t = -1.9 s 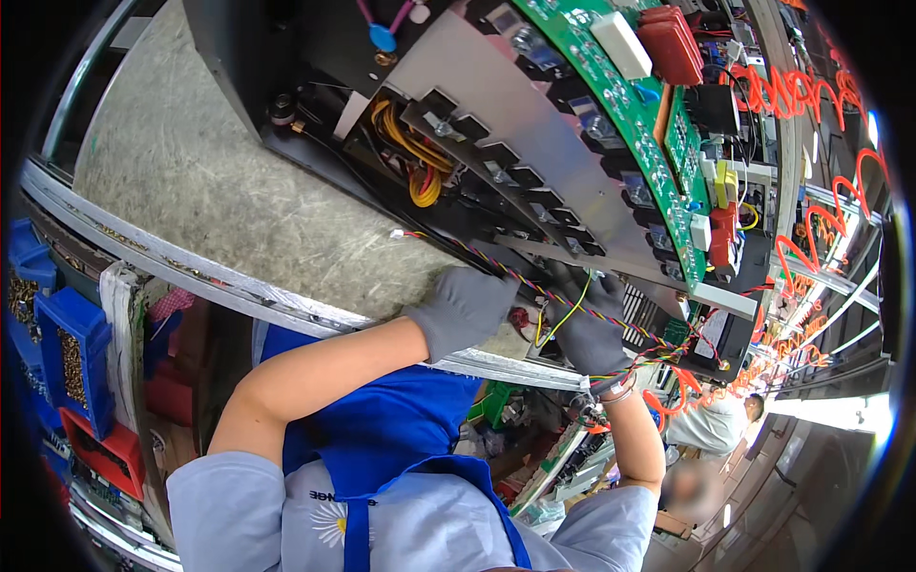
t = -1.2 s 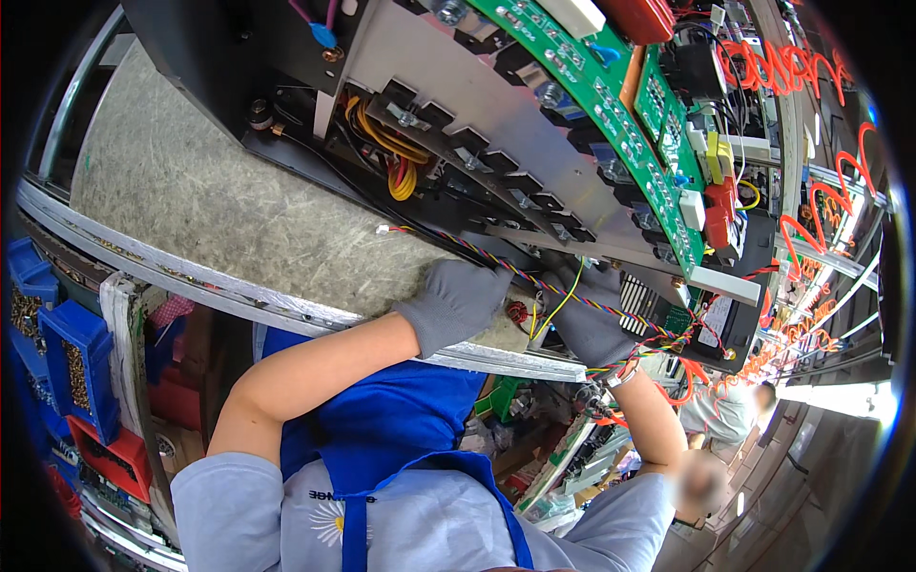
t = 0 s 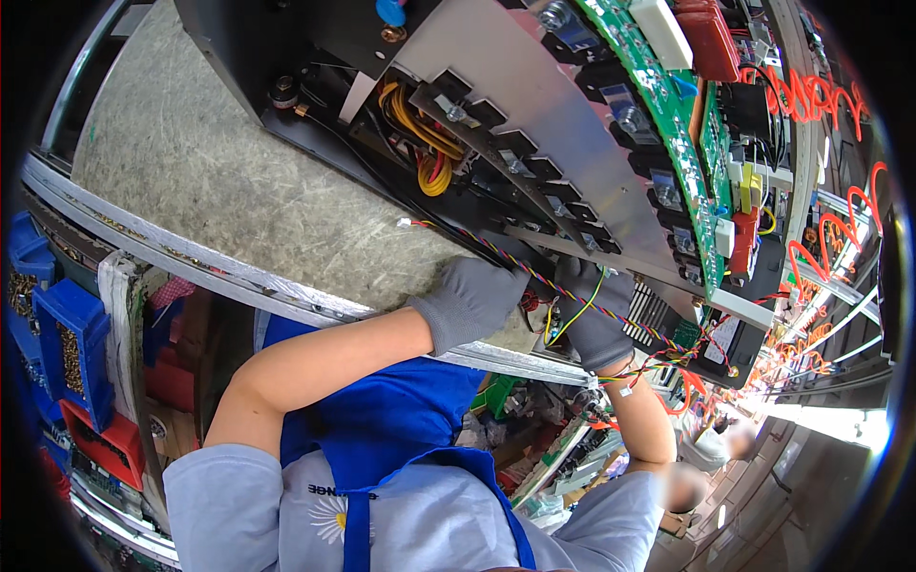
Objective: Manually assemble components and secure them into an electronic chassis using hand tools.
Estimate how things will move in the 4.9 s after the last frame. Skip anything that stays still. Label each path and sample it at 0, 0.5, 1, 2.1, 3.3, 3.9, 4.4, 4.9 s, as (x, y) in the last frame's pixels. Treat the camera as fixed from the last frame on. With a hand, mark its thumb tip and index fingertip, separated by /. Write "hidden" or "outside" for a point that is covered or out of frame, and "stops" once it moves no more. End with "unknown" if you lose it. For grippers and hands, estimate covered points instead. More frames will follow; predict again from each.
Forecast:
twisted multicolor wire harness: (644, 332) (644, 332) (644, 332) (644, 332) (646, 335) (670, 407) (652, 396) (641, 388)
yellow-green ground wire: (578, 310) (578, 310) (578, 310) (544, 291) (573, 316) stops
left hand: (510, 296)/(517, 270) (508, 299)/(509, 280) (522, 348)/(541, 326) (496, 289)/(503, 265) (538, 357)/(545, 324) (567, 417)/(551, 388) (464, 392)/(458, 372) (505, 363)/(514, 342)
right hand: (569, 272)/(574, 258) (544, 275)/(553, 273) (555, 335)/(567, 325) (546, 333)/(540, 298) (524, 390)/(543, 370) (554, 395)/(565, 379) (536, 394)/(528, 377) (534, 371)/(543, 354)

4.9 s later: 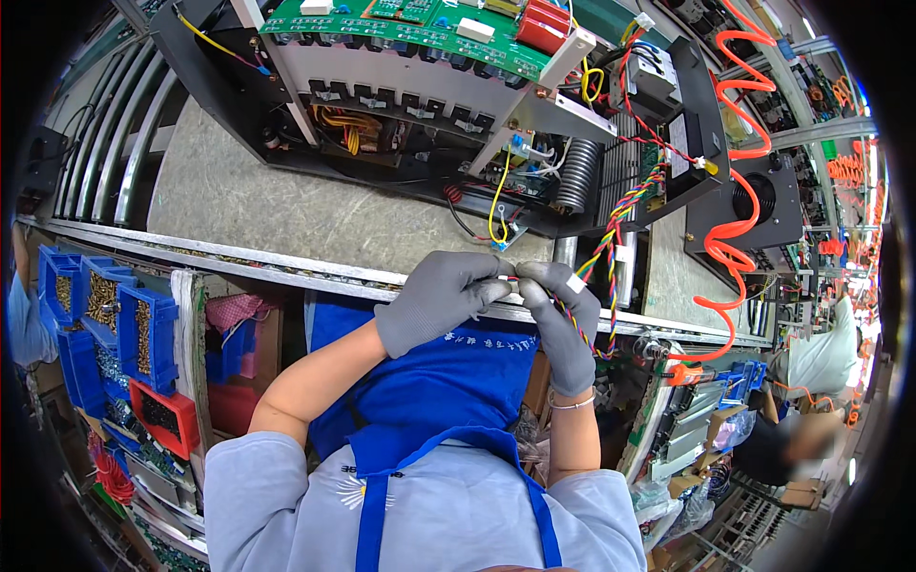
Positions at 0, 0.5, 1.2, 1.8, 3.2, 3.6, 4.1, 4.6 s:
twisted multicolor wire harness: (608, 240) (611, 235) (606, 227) (631, 233) (635, 243) (636, 245) (643, 244) (648, 250)
left hand: (497, 293)/(506, 275) (523, 279)/(530, 250) (523, 236)/(530, 216) (523, 230)/(529, 197) (519, 229)/(526, 202) (520, 233)/(526, 208) (524, 232)/(526, 212) (536, 235)/(531, 222)
right hand: (525, 290)/(529, 271) (550, 276)/(551, 280) (554, 195)/(552, 185) (563, 209)/(560, 201) (564, 206)/(561, 197) (565, 213)/(563, 206) (561, 216)/(559, 206) (546, 211)/(538, 192)

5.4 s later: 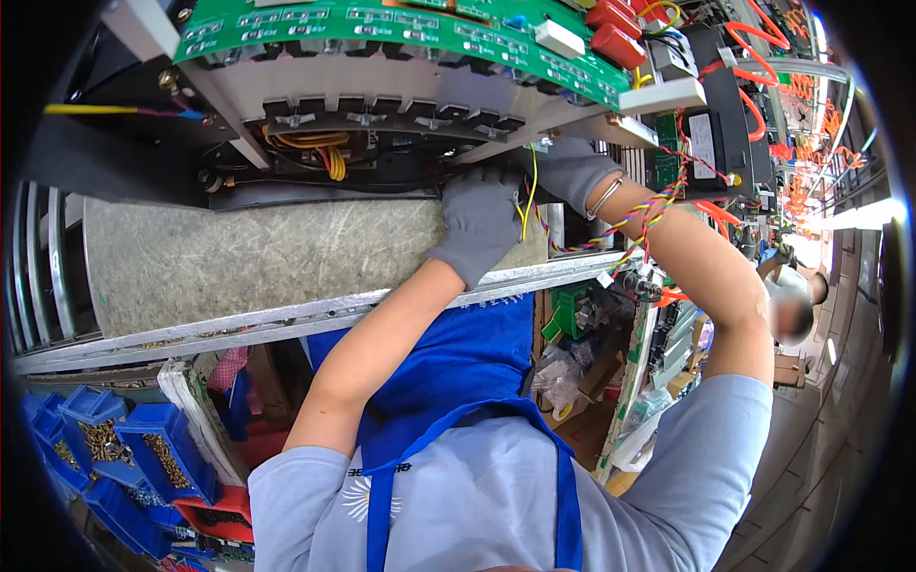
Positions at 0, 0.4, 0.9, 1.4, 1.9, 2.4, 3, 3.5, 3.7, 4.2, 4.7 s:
yellow-green ground wire: (531, 197) (531, 197) (531, 197) (531, 197) (520, 203) (554, 220) (554, 220) (554, 220) (589, 199) (536, 229) (537, 231)
left hand: (516, 206)/(512, 180) (502, 211)/(499, 180) (477, 225)/(484, 201) (474, 184)/(471, 169) (434, 248)/(432, 227) (416, 279)/(407, 257) (178, 492)/(172, 488) (157, 440)/(147, 442) (165, 442)/(163, 450) (162, 477)/(157, 456) (477, 296)/(461, 264)
right hand: (524, 165)/(517, 155) (532, 185)/(533, 156) (520, 215)/(503, 202) (505, 199)/(519, 182) (493, 186)/(488, 172) (509, 199)/(469, 190) (541, 267)/(517, 240) (532, 217)/(532, 194) (552, 204)/(572, 181) (493, 255)/(478, 244) (499, 272)/(467, 260)

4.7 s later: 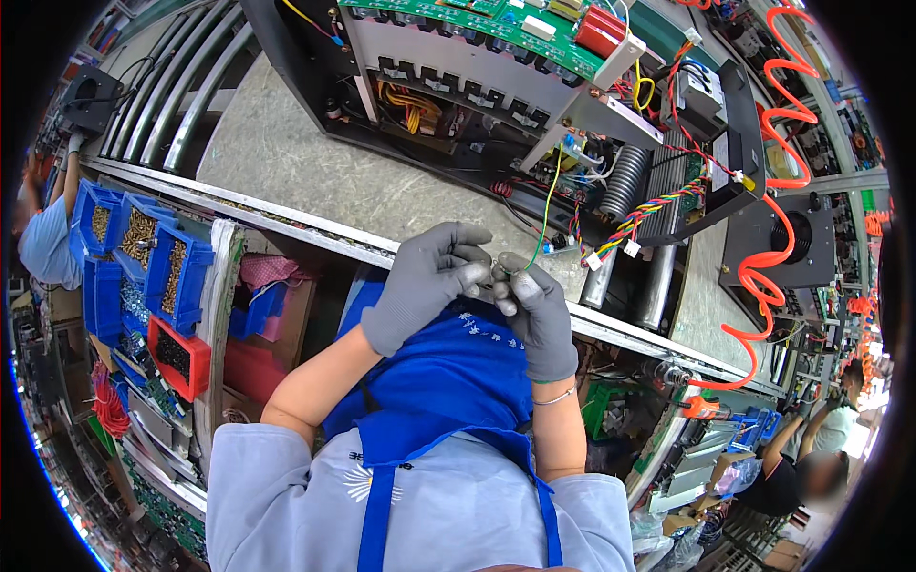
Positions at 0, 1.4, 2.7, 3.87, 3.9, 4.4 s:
yellow-green ground wire: (547, 212) (508, 183) (509, 175) (526, 172) (526, 172) (533, 178)
small green circuit board: (560, 246) (557, 255) (552, 230) (535, 232) (535, 232) (545, 229)
left hand: (487, 271)/(487, 247) (522, 239)/(526, 240) (520, 234)/(521, 232) (526, 231)/(527, 229) (525, 231)/(526, 229) (540, 252)/(531, 240)
right hand: (520, 272)/(499, 257) (567, 240)/(565, 241) (560, 225)/(551, 229) (548, 219)/(544, 235) (547, 219)/(544, 235) (566, 230)/(557, 237)

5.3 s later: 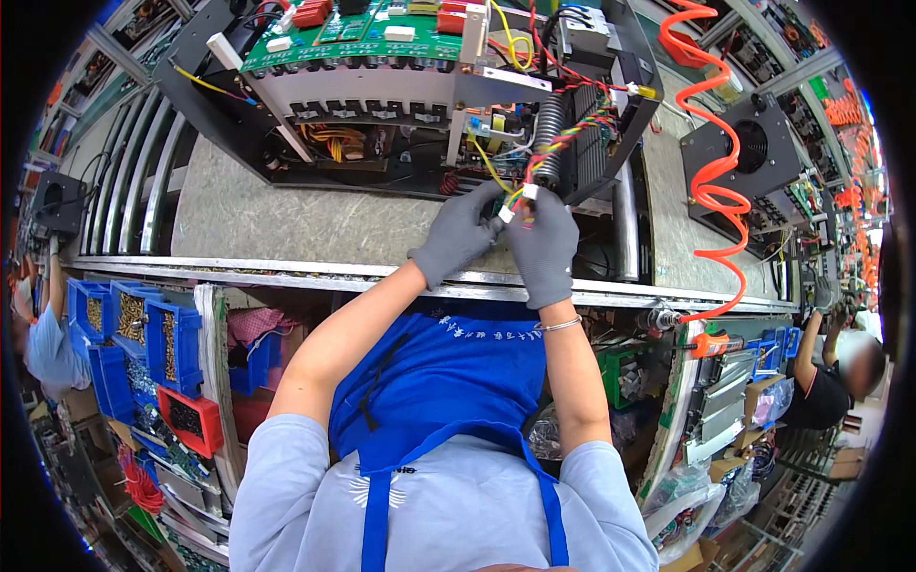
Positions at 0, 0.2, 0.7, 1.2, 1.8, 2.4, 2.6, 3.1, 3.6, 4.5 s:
pneumatic screwdriver: (661, 319) (661, 319) (661, 319) (653, 321) (638, 389) (543, 343) stops
orange coiled air hose: (714, 183) (714, 183) (714, 183) (714, 183) (709, 360) (678, 373) (641, 344) (646, 344) (637, 340) (615, 336)
yellow-green ground wire: (491, 167) (502, 158) (463, 157) (468, 155) (456, 144) (464, 147) (466, 146) (464, 146) stops
small green circuit board: (515, 207) (530, 204) (513, 196) (498, 190) (485, 176) (495, 186) stops
left hand: (503, 221)/(507, 186) (511, 210)/(517, 178) (501, 195)/(506, 174) (509, 188)/(506, 172) (497, 180)/(495, 159) stops
right hand: (508, 202)/(526, 192) (527, 198)/(533, 190) (564, 294)/(552, 286) (663, 310)/(658, 303) (667, 362)/(624, 325) (520, 345)/(522, 290) (522, 348)/(524, 293) (522, 346)/(519, 294) (520, 337)/(515, 294) (524, 323)/(503, 304)

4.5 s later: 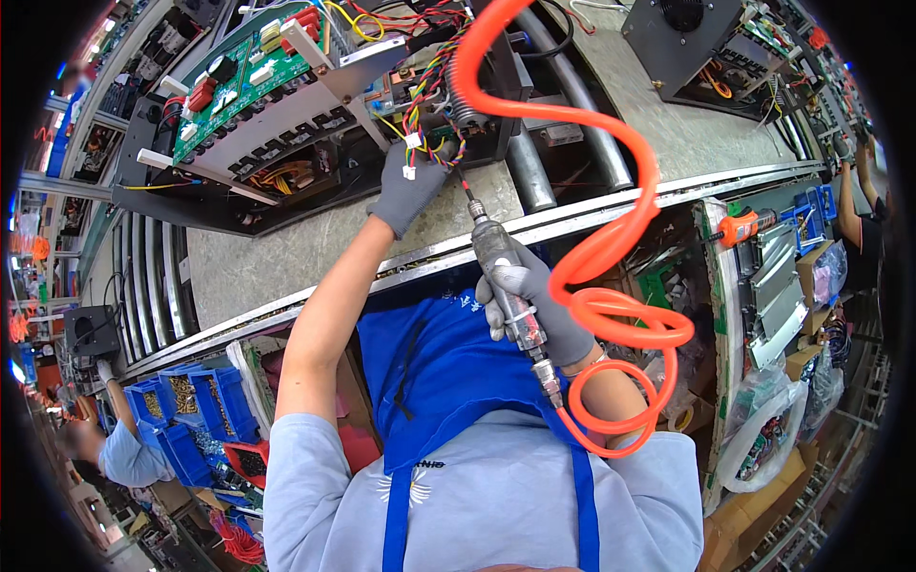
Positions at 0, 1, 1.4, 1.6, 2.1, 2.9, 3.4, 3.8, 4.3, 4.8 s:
pneumatic screwdriver: (507, 283) (482, 282) (481, 277) (484, 278) (488, 290) (499, 266) (515, 261) (524, 272) (519, 275) (476, 269)
orange coiled air hose: (608, 250) (476, 212) (477, 209) (488, 204) (557, 229) (677, 207) (608, 243) (601, 248) (584, 241) (620, 110)
left hand: (450, 148)/(440, 126) (438, 171)/(430, 144) (447, 160)/(440, 139) (451, 159)/(445, 138) (457, 157)/(448, 146) (462, 165)/(447, 141) (438, 152)/(440, 146) (434, 156)/(432, 145) (433, 157)/(432, 144) (468, 299)/(472, 219)
right hand: (502, 270)/(483, 259) (454, 295)/(478, 236) (450, 291)/(471, 239) (449, 286)/(477, 231) (486, 286)/(485, 259) (525, 266)/(503, 232) (504, 269)/(487, 241) (502, 279)/(483, 257) (500, 276)/(493, 291) (515, 213)/(459, 262)

